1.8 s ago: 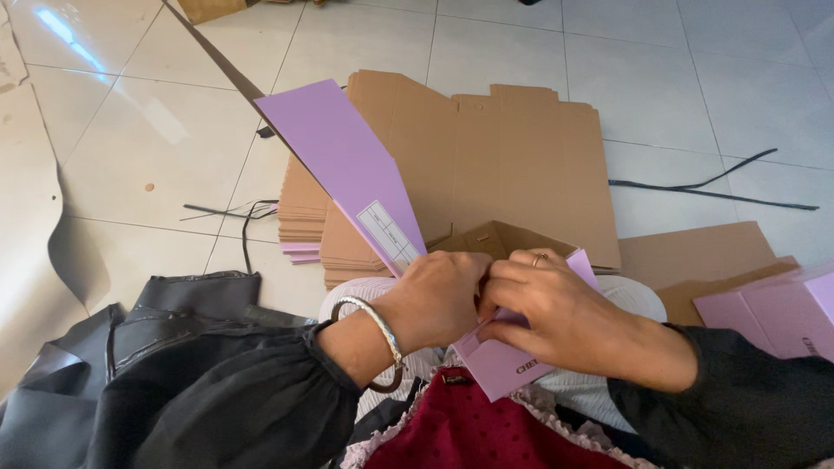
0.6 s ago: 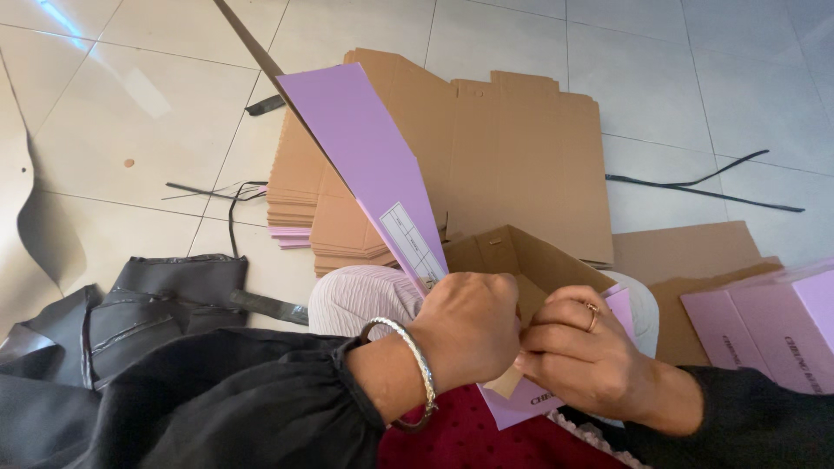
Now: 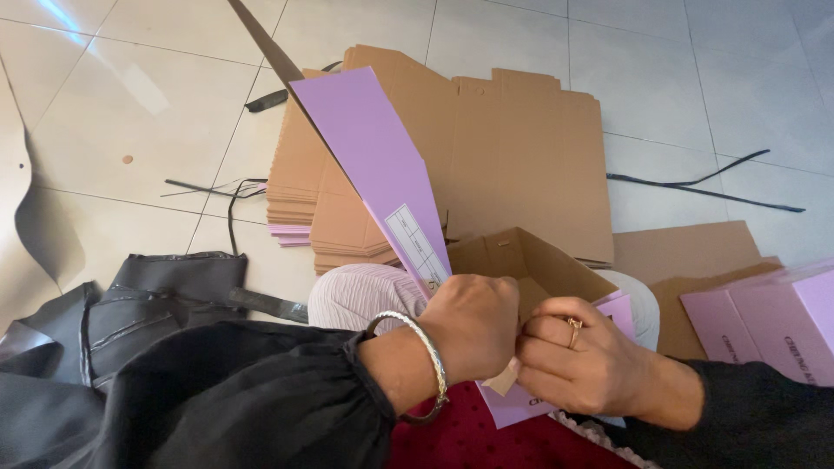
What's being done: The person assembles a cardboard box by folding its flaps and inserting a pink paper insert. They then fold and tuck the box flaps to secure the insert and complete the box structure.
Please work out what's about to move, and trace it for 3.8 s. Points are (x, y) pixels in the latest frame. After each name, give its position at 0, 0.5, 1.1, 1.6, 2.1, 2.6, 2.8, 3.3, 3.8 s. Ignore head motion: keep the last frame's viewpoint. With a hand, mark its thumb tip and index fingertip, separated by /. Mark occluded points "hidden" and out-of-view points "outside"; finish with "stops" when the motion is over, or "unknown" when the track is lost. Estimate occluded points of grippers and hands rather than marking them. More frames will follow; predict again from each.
pink and brown cardboard shoe box: (463, 263) (464, 261) (468, 264) (468, 264) (468, 250) (489, 218) (489, 212) (483, 218) (478, 217)
left hand: (497, 344)/(493, 316) (508, 333)/(509, 309) (523, 339)/(507, 320) (524, 329)/(506, 329) (523, 301)/(514, 303) (514, 263)/(511, 254) (515, 258)/(514, 251) (525, 270)/(521, 262) (516, 277)/(517, 225)
right hand: (530, 378)/(531, 368) (546, 382)/(537, 367) (553, 381)/(543, 362) (554, 374)/(553, 365) (556, 360)/(550, 354) (554, 307)/(548, 297) (565, 306)/(556, 294) (560, 322)/(552, 313) (544, 310)/(532, 301)

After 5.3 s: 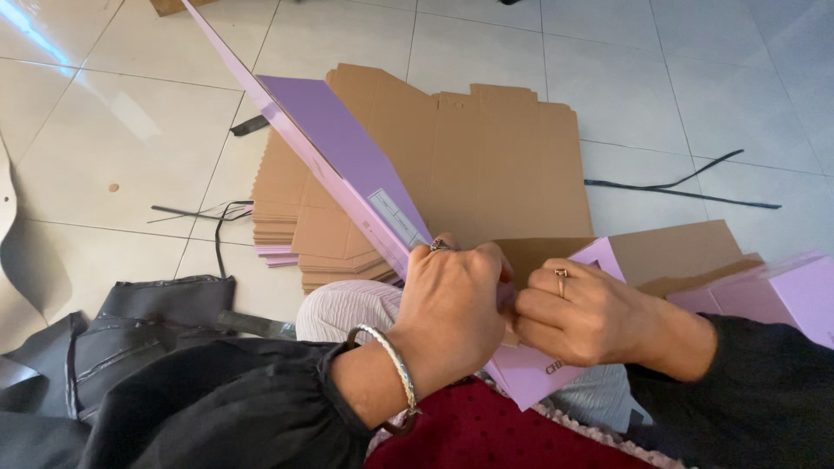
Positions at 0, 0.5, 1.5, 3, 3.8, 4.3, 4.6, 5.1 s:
pink and brown cardboard shoe box: (424, 237) (418, 238) (457, 264) (425, 238) (423, 235) (448, 248) stops
left hand: (496, 313)/(497, 284) (497, 305)/(492, 279) (486, 330)/(480, 322) (481, 304)/(480, 301) (481, 301)/(480, 295) (487, 321)/(485, 312) (494, 330)/(487, 321) (486, 321)/(488, 319)
right hand: (519, 322)/(542, 321) (537, 331)/(516, 312) (520, 352)/(552, 353) (526, 329)/(511, 313) (524, 327)/(513, 313) (525, 346)/(509, 329) (530, 351)/(510, 335) (524, 347)/(511, 332)

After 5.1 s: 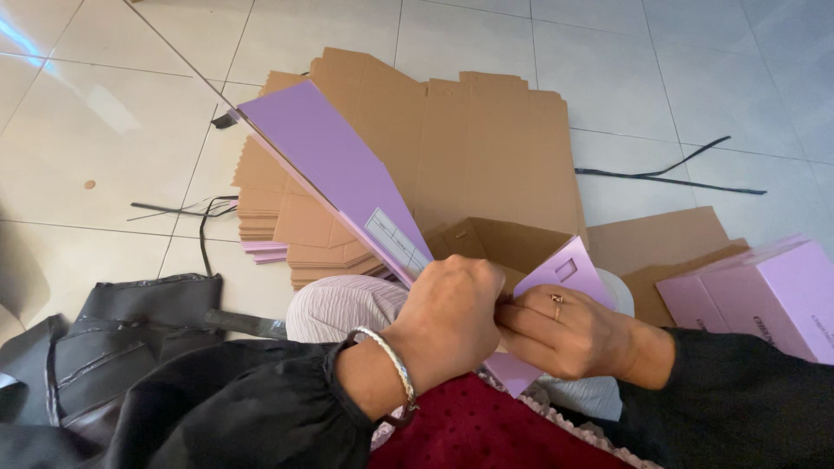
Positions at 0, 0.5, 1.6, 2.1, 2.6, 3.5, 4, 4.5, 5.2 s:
left hand: (479, 314)/(480, 312) (486, 315)/(485, 307) (486, 317)/(493, 314) (483, 315)/(490, 309) (485, 332)/(480, 307) (474, 335)/(494, 290) (473, 332)/(495, 285) (480, 335)/(501, 277) (472, 332)/(481, 252)
right hand: (517, 340)/(503, 324) (520, 336)/(512, 322) (523, 350)/(517, 338) (523, 345)/(521, 333) (513, 335)/(506, 325) (503, 346)/(495, 340) (500, 342)/(488, 334) (507, 335)/(498, 334) (489, 323)/(485, 298)

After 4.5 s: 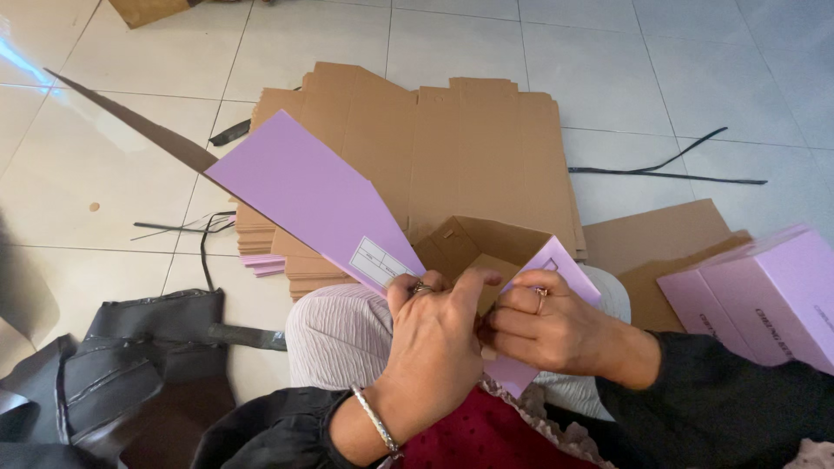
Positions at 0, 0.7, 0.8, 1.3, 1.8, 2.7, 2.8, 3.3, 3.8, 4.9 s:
pink and brown cardboard shoe box: (438, 254) (438, 249) (438, 247) (452, 222) (404, 126) (394, 136) (397, 135) stops
left hand: (474, 338)/(493, 279) (467, 335)/(472, 256) (479, 342)/(468, 248) (439, 322)/(499, 238) (409, 216)/(426, 177) (392, 233)/(398, 218) (394, 232)/(399, 219) (401, 228)/(402, 219) (397, 229)/(400, 222) (384, 231)/(390, 225)
right hand: (503, 338)/(493, 336) (484, 326)/(479, 301) (485, 332)/(474, 302) (480, 298)/(480, 293) (428, 210)/(421, 203) (407, 226)/(411, 220) (407, 226)/(410, 220) (411, 225)/(415, 223) (413, 226)/(410, 214) (407, 230)/(411, 225)

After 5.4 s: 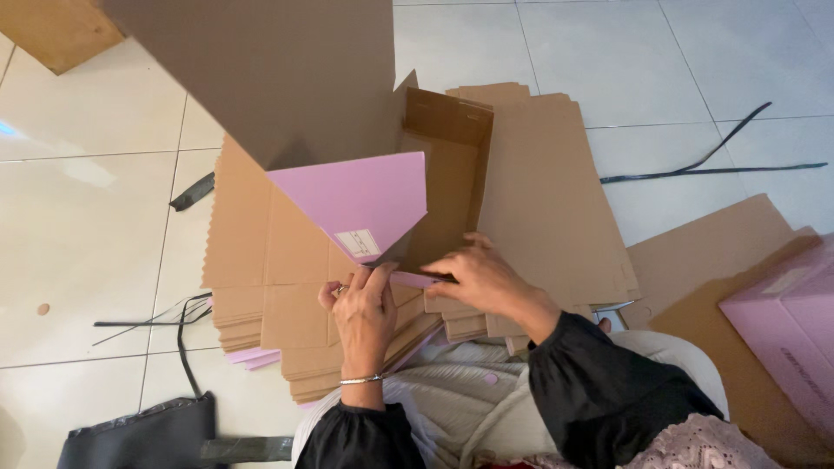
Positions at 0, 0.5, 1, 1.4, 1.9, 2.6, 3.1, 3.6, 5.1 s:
pink and brown cardboard shoe box: (391, 169) (386, 167) (364, 176) (368, 192) (346, 201) (374, 184) (370, 184) (361, 180) (386, 207)
left hand: (382, 278)/(392, 263) (394, 280)/(389, 258) (365, 284)/(346, 257) (304, 293)/(298, 260) (490, 306)/(444, 252) (386, 305)/(402, 277) (394, 295)/(409, 273) (390, 305)/(409, 271) (407, 352)/(420, 314)
right hand: (427, 297)/(423, 271) (442, 295)/(447, 291) (435, 294)/(417, 247) (499, 222)/(520, 174) (459, 250)/(456, 255) (454, 284)/(449, 273) (438, 278)/(438, 263) (444, 254)/(443, 231) (470, 326)/(459, 274)

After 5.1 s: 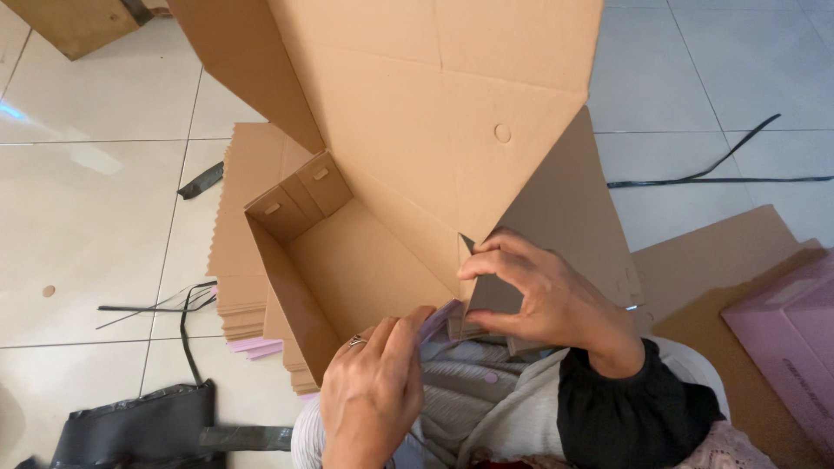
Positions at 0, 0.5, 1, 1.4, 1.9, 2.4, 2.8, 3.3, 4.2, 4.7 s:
pink and brown cardboard shoe box: (394, 202) (377, 203) (388, 206) (405, 205) (390, 211) (378, 213) (358, 230) (365, 229) (344, 240) (341, 241)
left hand: (409, 347)/(423, 309) (398, 337)/(405, 290) (420, 331)/(443, 290) (445, 370)/(474, 339) (473, 375)/(483, 345) (479, 367)/(481, 335) (461, 347)/(485, 295) (482, 376)/(486, 308) (482, 357)/(477, 305) (473, 362)/(471, 308)
right hand: (473, 324)/(464, 271) (470, 316)/(442, 247) (486, 271)/(480, 200) (515, 259)/(500, 215) (500, 254)/(498, 214) (496, 252)/(492, 214) (485, 258)/(477, 224) (492, 249)/(486, 218) (469, 253)/(477, 219) (476, 275)/(473, 227)

